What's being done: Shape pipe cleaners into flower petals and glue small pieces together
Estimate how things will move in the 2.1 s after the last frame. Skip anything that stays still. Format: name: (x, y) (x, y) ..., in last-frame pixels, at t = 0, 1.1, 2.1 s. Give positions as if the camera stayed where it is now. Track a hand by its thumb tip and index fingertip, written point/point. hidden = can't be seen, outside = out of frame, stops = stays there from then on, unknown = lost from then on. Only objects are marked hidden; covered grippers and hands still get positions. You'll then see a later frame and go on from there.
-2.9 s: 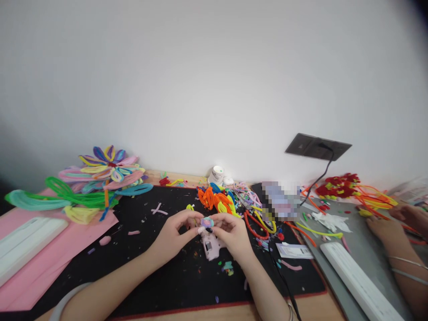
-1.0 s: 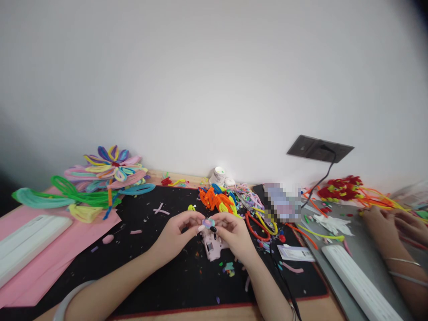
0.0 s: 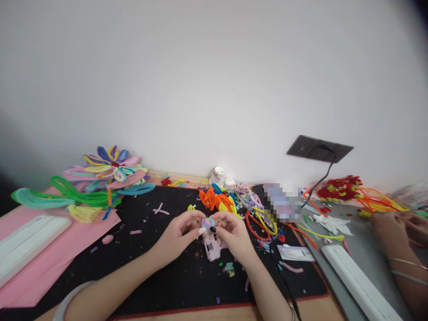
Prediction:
small pastel pipe cleaner coil: (208, 223) (204, 222) (196, 213)
left hand: (203, 229)/(205, 220) (208, 229)/(204, 220) (200, 216)/(193, 208)
right hand: (210, 229)/(211, 221) (208, 227)/(208, 222) (226, 228)/(222, 229)

